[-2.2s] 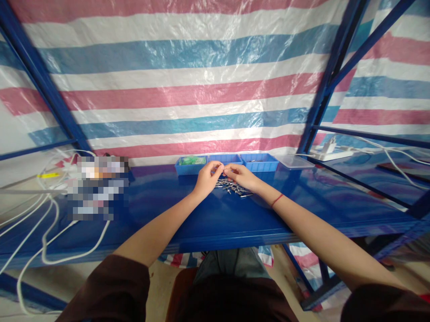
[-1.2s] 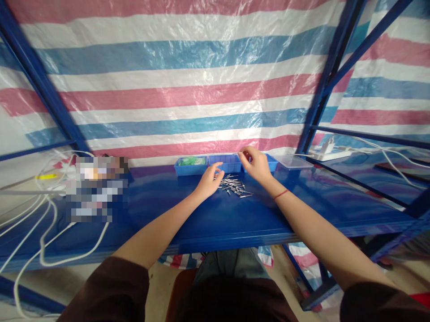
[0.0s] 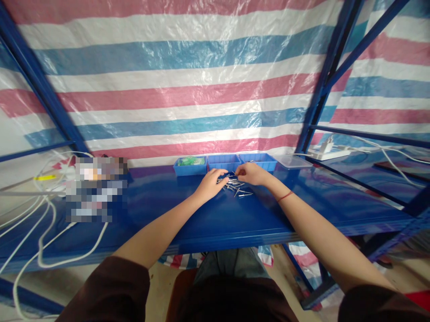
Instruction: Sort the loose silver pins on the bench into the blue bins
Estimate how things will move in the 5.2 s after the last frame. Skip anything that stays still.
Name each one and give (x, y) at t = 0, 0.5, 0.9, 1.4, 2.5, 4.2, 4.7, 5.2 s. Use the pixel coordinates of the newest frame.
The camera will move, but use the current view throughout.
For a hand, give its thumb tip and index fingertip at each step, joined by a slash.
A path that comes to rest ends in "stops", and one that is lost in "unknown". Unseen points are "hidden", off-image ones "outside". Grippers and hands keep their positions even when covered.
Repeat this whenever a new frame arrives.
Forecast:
silver pin: (232, 174) (225, 171) (226, 166) (241, 153) hidden hidden hidden hidden
silver pin: hidden hidden hidden hidden hidden hidden (239, 184) (228, 173)
left hand: (228, 179)/(229, 174) (225, 171)/(225, 171) (222, 169)/(221, 168) (225, 176)/(226, 173) (229, 177)/(231, 178) (226, 177)/(227, 173) (223, 177)/(225, 172) (226, 171)/(225, 169)
right hand: (240, 179)/(237, 179) (228, 177)/(226, 178) (228, 168)/(229, 167) (243, 153)/(242, 156) (236, 168)/(232, 166) unknown

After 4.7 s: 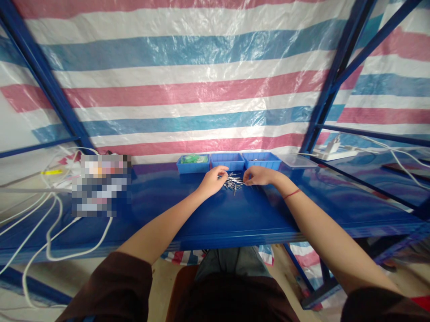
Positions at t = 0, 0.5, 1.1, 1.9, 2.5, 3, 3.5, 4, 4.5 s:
silver pin: (242, 182) (232, 172) (230, 167) (245, 150) hidden hidden hidden hidden hidden
silver pin: hidden hidden hidden hidden hidden (229, 167) (228, 167) (228, 161) (256, 149)
left hand: (226, 175)/(228, 170) (229, 170)/(229, 168) (228, 168)/(228, 166) (230, 175)/(230, 172) (235, 189)/(232, 191) (229, 169)/(228, 167) (226, 166)/(227, 167) (224, 164)/(224, 163) (228, 179)/(232, 178)
right hand: (247, 185)/(245, 185) (233, 172)/(233, 174) (231, 171)/(232, 171) (249, 151)/(249, 151) (244, 167)/(240, 165) (228, 170)/(231, 178) (228, 166)/(229, 175) (231, 162)/(229, 162) (252, 151)/(251, 148)

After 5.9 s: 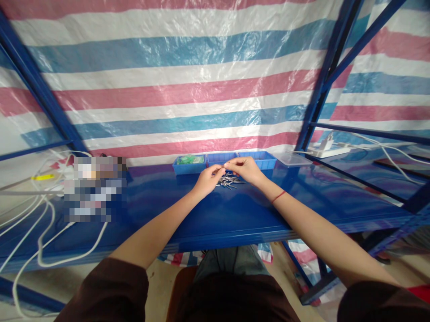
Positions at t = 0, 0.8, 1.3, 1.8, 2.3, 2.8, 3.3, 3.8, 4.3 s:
silver pin: (224, 167) (224, 167) (252, 159) hidden hidden hidden hidden hidden hidden
silver pin: hidden hidden hidden (225, 174) (220, 168) (224, 166) (222, 165) (236, 157) hidden
left hand: (225, 170)/(227, 169) (222, 168)/(221, 166) (225, 185)/(229, 185) (225, 179)/(226, 181) (218, 166)/(219, 164) (224, 170)/(226, 169) (224, 169)/(221, 168) (225, 174)/(225, 169) (228, 183)/(229, 185)
right hand: (225, 166)/(224, 168) (224, 168)/(223, 171) (256, 150)/(251, 157) (230, 172)/(228, 174) (222, 173)/(222, 175) (225, 165)/(226, 168) (223, 166)/(223, 166) (235, 158)/(236, 165) (238, 159)/(237, 165)

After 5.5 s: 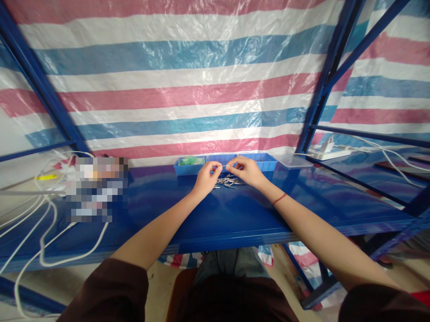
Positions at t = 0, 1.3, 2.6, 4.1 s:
left hand: (221, 168)/(222, 167) (222, 178)/(223, 178) (221, 169)/(222, 170) (217, 183)/(223, 182)
right hand: (227, 168)/(227, 168) (225, 179)/(223, 180) (226, 168)/(226, 168) (229, 173)/(227, 171)

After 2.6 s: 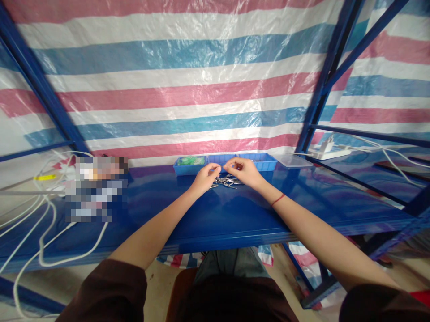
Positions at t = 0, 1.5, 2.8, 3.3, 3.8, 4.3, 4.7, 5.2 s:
silver pin: hidden hidden (224, 166) (225, 165) (257, 152) hidden hidden hidden
left hand: (221, 169)/(221, 170) (217, 183)/(222, 182) (222, 168)/(223, 165) (221, 169)/(223, 168) (219, 188)/(215, 189) (222, 174)/(222, 176) (224, 174)/(224, 175) (223, 172)/(220, 170)
right hand: (225, 168)/(225, 168) (229, 173)/(226, 171) (224, 171)/(226, 171) (227, 164)/(229, 165) (255, 155)/(259, 150) (224, 174)/(223, 175) (226, 171)/(225, 172) (228, 170)/(226, 170)

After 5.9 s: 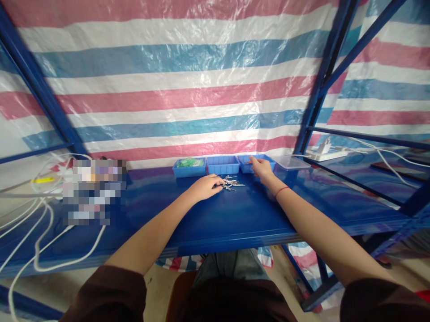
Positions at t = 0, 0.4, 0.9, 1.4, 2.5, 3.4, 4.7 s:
silver pin: hidden hidden (222, 179) (223, 175) (221, 170) hidden hidden
left hand: (222, 188)/(225, 186) (223, 188)/(223, 191) (220, 177)/(222, 178) (223, 174)/(222, 174) (218, 172)/(220, 171) (226, 187)/(226, 190) (221, 175)/(220, 173)
right hand: (249, 156)/(247, 164) (233, 170)/(232, 176) (224, 184)/(223, 185) (222, 179)/(224, 182) (224, 171)/(225, 172) (242, 164)/(241, 165) (227, 176)/(225, 178)

